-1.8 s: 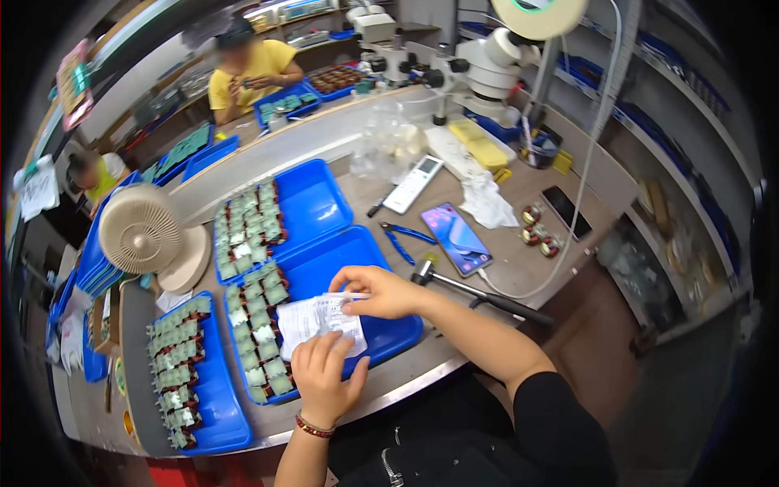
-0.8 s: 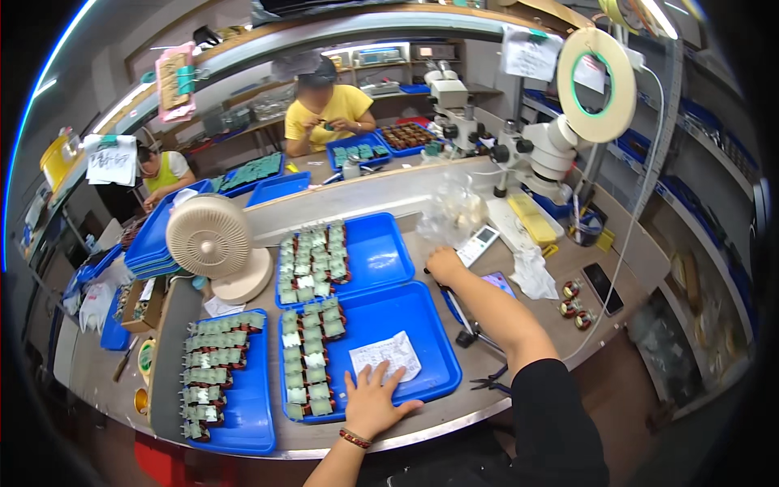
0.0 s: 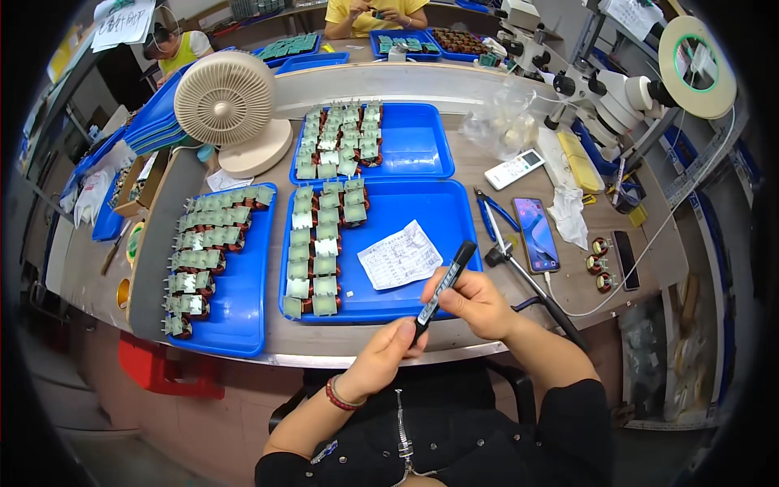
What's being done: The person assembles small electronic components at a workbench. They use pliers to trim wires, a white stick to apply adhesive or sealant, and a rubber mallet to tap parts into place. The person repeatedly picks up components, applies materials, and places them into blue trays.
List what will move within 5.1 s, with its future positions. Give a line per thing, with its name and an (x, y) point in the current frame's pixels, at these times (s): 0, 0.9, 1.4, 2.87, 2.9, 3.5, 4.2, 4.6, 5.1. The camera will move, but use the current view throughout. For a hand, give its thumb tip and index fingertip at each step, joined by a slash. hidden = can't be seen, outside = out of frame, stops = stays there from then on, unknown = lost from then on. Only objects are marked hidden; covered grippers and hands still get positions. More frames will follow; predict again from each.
crumpled white paper slip: (399, 256) (399, 256) (399, 256) (436, 176) (438, 166) (419, 113) stops
black marker pen: (446, 285) (459, 231) (445, 281) hidden hidden (462, 179) (460, 169) stops
left hand: (409, 319)/(425, 341) (392, 294)/(386, 283) (412, 308)/(398, 301) (394, 351)/(390, 326) (388, 356)/(385, 332) (382, 356)/(382, 339) (377, 352)/(375, 334) (376, 355)/(376, 339) (379, 359)/(381, 343)
right hand: (436, 296)/(423, 296) (450, 234)/(448, 228) (425, 298)/(426, 282) (451, 180)/(451, 174) (456, 164)/(455, 161) (441, 135)/(461, 122) (460, 170)/(471, 159) (420, 147)/(431, 133) (413, 139)/(429, 130)

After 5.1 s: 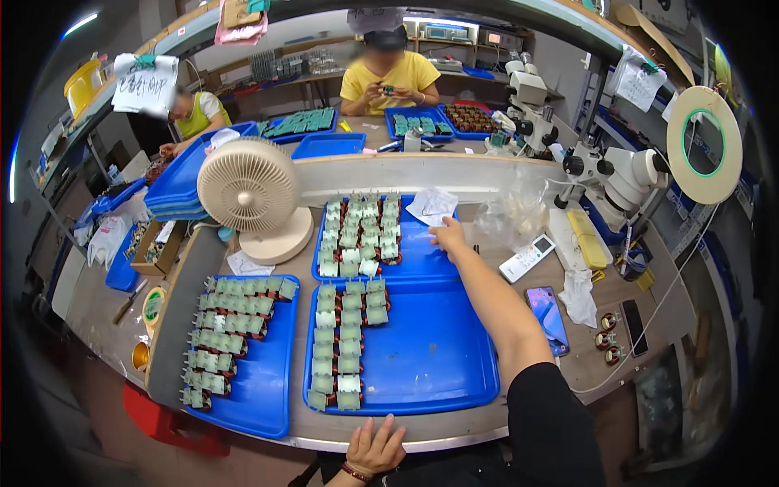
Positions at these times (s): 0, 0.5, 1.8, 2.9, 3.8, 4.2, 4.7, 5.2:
crumpled white paper slip: (432, 206) (441, 244) (385, 279) (392, 277) stops
white pointed stick: (508, 330) (508, 330) (508, 330) (509, 331) (504, 336) (527, 322) (505, 348) (483, 342)
copper coil with green base: (196, 398) (196, 398) (196, 398) (196, 398) (214, 385) (199, 389) (368, 361) (444, 346)
left hand: (396, 442)/(398, 429) (397, 438)/(405, 428) (375, 315)/(389, 291) (369, 313)/(387, 294) (213, 377)/(192, 357) (227, 391)/(220, 372) (365, 362)/(350, 330) (429, 351)/(426, 318)
right hand: (428, 230)/(443, 218) (467, 250)/(475, 234) (392, 288)/(403, 278) (490, 308)/(497, 299) (505, 313)/(507, 292) (531, 287)/(514, 278) (506, 320)/(478, 312) (442, 366)/(454, 321)

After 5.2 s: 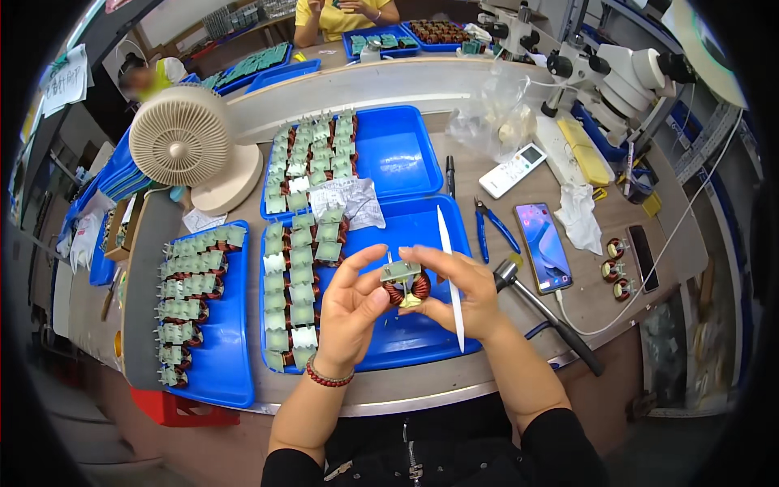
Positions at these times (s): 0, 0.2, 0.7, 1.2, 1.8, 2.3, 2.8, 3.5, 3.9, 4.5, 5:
white pointed stick: (450, 278) (456, 281) (506, 245) (462, 280) (439, 303) (425, 309) (402, 290) (432, 301) (417, 312) (420, 306) (422, 301)
copper coil with green base: (405, 284) (407, 288) (408, 294) (397, 320) (399, 317) (397, 319) (396, 320) (399, 318) (396, 322) (392, 330) hidden
black-handled mallet: (547, 314) (547, 314) (547, 314) (547, 314) (547, 314) (547, 314) (547, 314) (547, 314) (547, 314) (547, 314) (537, 297)
left hand: (383, 292)/(380, 247) (386, 300)/(381, 255) (418, 301)/(401, 287) (406, 329)/(391, 288) (409, 329)/(402, 301) (408, 333)/(400, 308) (408, 330)/(394, 309) (411, 330)/(398, 308) (410, 330)/(396, 314) (418, 318)/(409, 314) (424, 310)/(416, 305)
right hand: (408, 309)/(412, 249) (406, 316)/(412, 263) (476, 220)/(469, 192) (430, 299)/(433, 297) (416, 318)/(421, 311) (408, 323)/(413, 315) (397, 315)/(403, 307) (410, 323)/(413, 315) (406, 324)/(408, 317) (412, 322)/(405, 311) (520, 286)/(528, 276)

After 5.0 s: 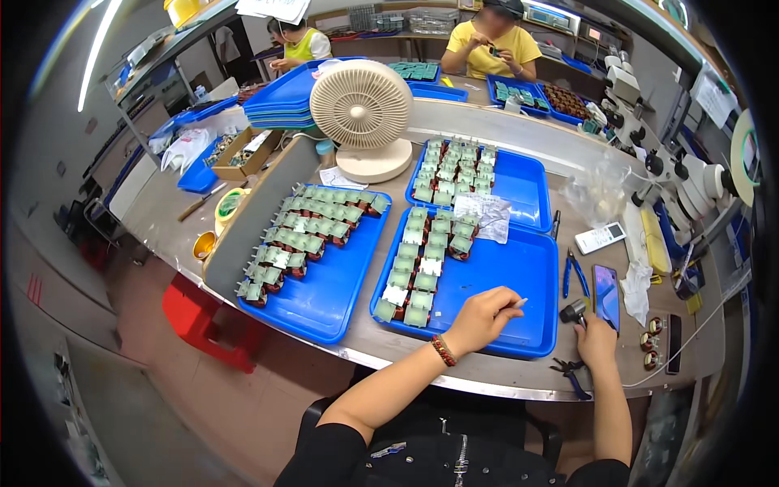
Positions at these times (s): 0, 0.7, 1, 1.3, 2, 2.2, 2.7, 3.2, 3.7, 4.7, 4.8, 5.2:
white pointed stick: (516, 306) (513, 304) (514, 306) (509, 306) (509, 303) (511, 304) (501, 298) (491, 312) (515, 292) (538, 281) (540, 283) (533, 282)
copper coil with green base: hidden hidden hidden hidden hidden hidden (493, 322) (492, 321) (493, 314) (515, 283) stops
black-handled mallet: (592, 336) (625, 307) (588, 308) (598, 296) (572, 312) (582, 305) (603, 318) (596, 355) stops
left hand: (518, 311)/(515, 304) (513, 311)/(503, 310) (516, 313)/(504, 311) (508, 311)/(499, 311) (510, 311)/(499, 310) (509, 311)/(498, 310) (502, 307)/(492, 309) (506, 315)/(495, 313) (495, 327)/(491, 300) (505, 283)/(502, 244) (504, 277)/(510, 250) (513, 293)/(515, 255)
right hand: (578, 330)/(586, 324) (604, 295)/(598, 290) (573, 304)/(573, 293) (580, 295)/(579, 284) (557, 309)/(555, 295) (569, 303)/(565, 290) (589, 307)/(588, 299) (533, 329)/(552, 298) (511, 295)/(516, 297) (504, 306)/(524, 264) (504, 305)/(526, 265) (503, 299)/(524, 268)

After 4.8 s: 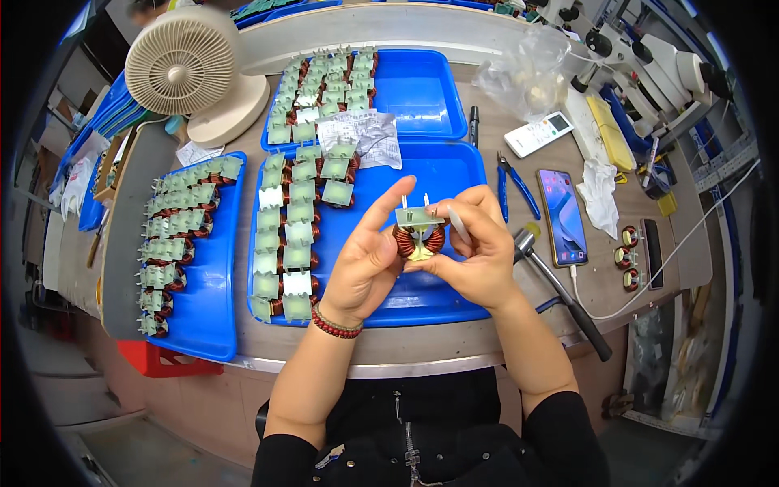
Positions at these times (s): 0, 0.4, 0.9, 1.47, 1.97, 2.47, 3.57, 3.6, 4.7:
white pointed stick: (459, 226) (450, 222) (490, 212) (528, 202) (515, 242) (494, 268) (491, 255) stops
copper coil with green base: (419, 233) (418, 229) (430, 214) (420, 203) (421, 206) (404, 220) stops
left hand: (390, 238)/(405, 182) (415, 253)/(414, 188) (428, 230)/(423, 186) (397, 204)/(406, 167) (386, 209)/(405, 171) (374, 227)/(385, 186) (387, 233)/(382, 195) (385, 232)/(380, 194) (381, 230)/(384, 196)
right hand: (411, 266)/(429, 204) (412, 253)/(430, 206) (432, 237)/(442, 194) (572, 176)/(535, 170) (471, 220)/(472, 203) (430, 253)/(438, 245) (429, 241)/(429, 238) (433, 243)/(430, 240) (430, 244)/(436, 241)

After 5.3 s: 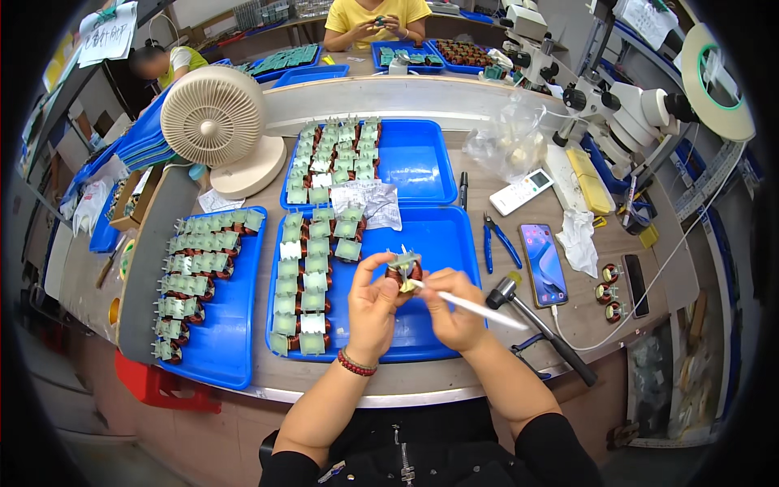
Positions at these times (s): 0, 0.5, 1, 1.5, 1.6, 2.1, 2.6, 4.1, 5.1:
white pointed stick: (472, 307) (460, 326) (469, 282) (502, 242) (506, 236) (489, 263) (451, 300) (443, 286) (417, 282)
copper coil with green base: (404, 273) (402, 273) (410, 269) (421, 298) (427, 301) (418, 308) (406, 312) (421, 318) (411, 306)
left hand: (396, 282)/(389, 256) (400, 289)/(384, 243) (414, 286)/(398, 255) (436, 316)/(423, 285) (435, 317)/(421, 293) (422, 325)/(413, 290) (415, 328)/(406, 298) (423, 330)/(406, 278) (79, 343)/(54, 341)
right hand: (420, 290)/(426, 289) (412, 299)/(420, 295) (423, 283)/(426, 274) (479, 229)/(476, 231) (487, 224)/(482, 224) (463, 266)/(456, 269) (430, 313)/(431, 306) (431, 302)/(431, 301) (420, 296)/(420, 293)

